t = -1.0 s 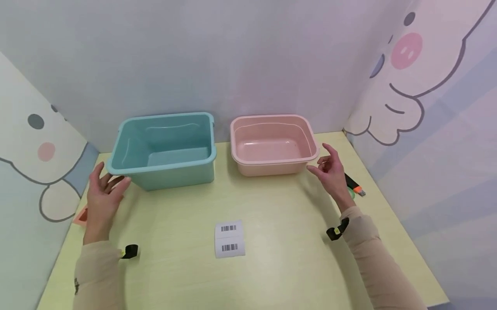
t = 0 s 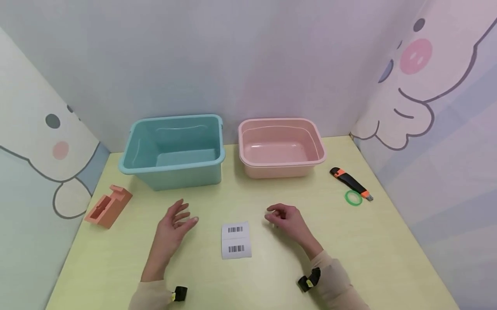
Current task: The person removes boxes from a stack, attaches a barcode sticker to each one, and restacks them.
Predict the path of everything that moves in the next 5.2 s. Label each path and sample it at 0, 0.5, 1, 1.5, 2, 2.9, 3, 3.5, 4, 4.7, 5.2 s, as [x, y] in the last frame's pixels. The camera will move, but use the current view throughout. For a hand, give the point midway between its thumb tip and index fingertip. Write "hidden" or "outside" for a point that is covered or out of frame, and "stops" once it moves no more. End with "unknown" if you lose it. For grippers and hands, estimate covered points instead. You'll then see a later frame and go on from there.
white barcode label backing sheet: [236, 241] [236, 241] [236, 241] [237, 241] [236, 240] [235, 218] [236, 216] [235, 206] [236, 208] [237, 209] [239, 211]
white barcode sticker: [235, 229] [235, 229] [235, 229] [236, 229] [236, 229] [235, 209] [235, 206] [235, 197] [237, 196] [238, 198] [240, 199]
left hand: [187, 210] [211, 229] [223, 244] [224, 246] [223, 244] [222, 225] [222, 222] [220, 214] [224, 215] [224, 216] [227, 218]
right hand: [267, 217] [254, 233] [250, 238] [249, 241] [249, 241] [248, 220] [249, 217] [252, 205] [242, 211] [232, 218] [229, 220]

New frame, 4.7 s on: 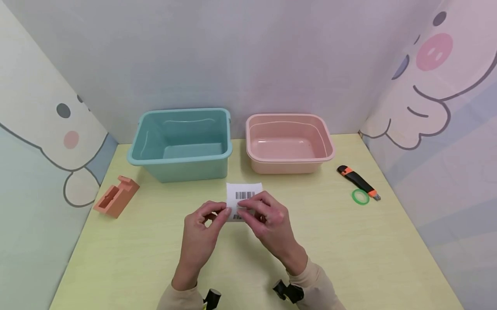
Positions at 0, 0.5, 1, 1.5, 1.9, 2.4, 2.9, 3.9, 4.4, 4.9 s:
white barcode label backing sheet: [243, 205] [245, 207] [244, 210] [242, 214] [242, 214] [242, 217] [240, 216] [238, 217] [235, 220] [234, 221]
white barcode sticker: [245, 194] [246, 195] [245, 197] [242, 202] [242, 204] [241, 209] [247, 201] [262, 192] stops
left hand: [230, 211] [233, 214] [235, 215] [237, 218] [236, 217] [230, 216] [225, 216] [224, 220] [221, 223] [217, 219]
right hand: [238, 214] [235, 215] [236, 215] [237, 216] [241, 213] [248, 207] [258, 201] [273, 194] stops

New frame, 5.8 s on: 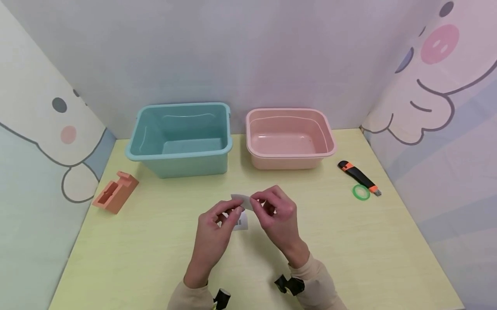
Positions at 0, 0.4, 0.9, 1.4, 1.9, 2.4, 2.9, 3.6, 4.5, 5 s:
white barcode sticker: [243, 201] [241, 201] [247, 191] [246, 192] [241, 196] [239, 197] [223, 190] [200, 177] [186, 169] [184, 169]
left hand: [242, 209] [241, 208] [238, 208] [233, 208] [227, 208] [222, 207] [207, 198] [186, 185] [174, 177] [171, 175]
right hand: [251, 203] [246, 206] [241, 212] [239, 213] [254, 199] [255, 198] [237, 191] [211, 182] [195, 175] [194, 175]

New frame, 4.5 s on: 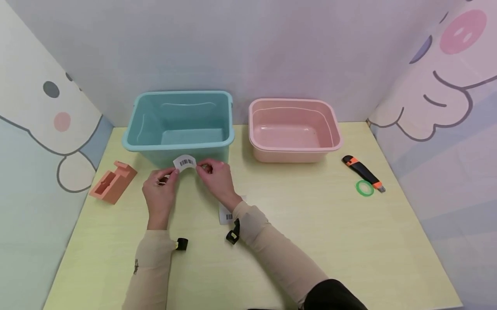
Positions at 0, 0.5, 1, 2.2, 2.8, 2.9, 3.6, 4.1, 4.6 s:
right hand: [195, 168] [193, 168] [194, 167] [198, 167] [189, 166] [189, 166] [188, 167] [189, 167] [205, 165]

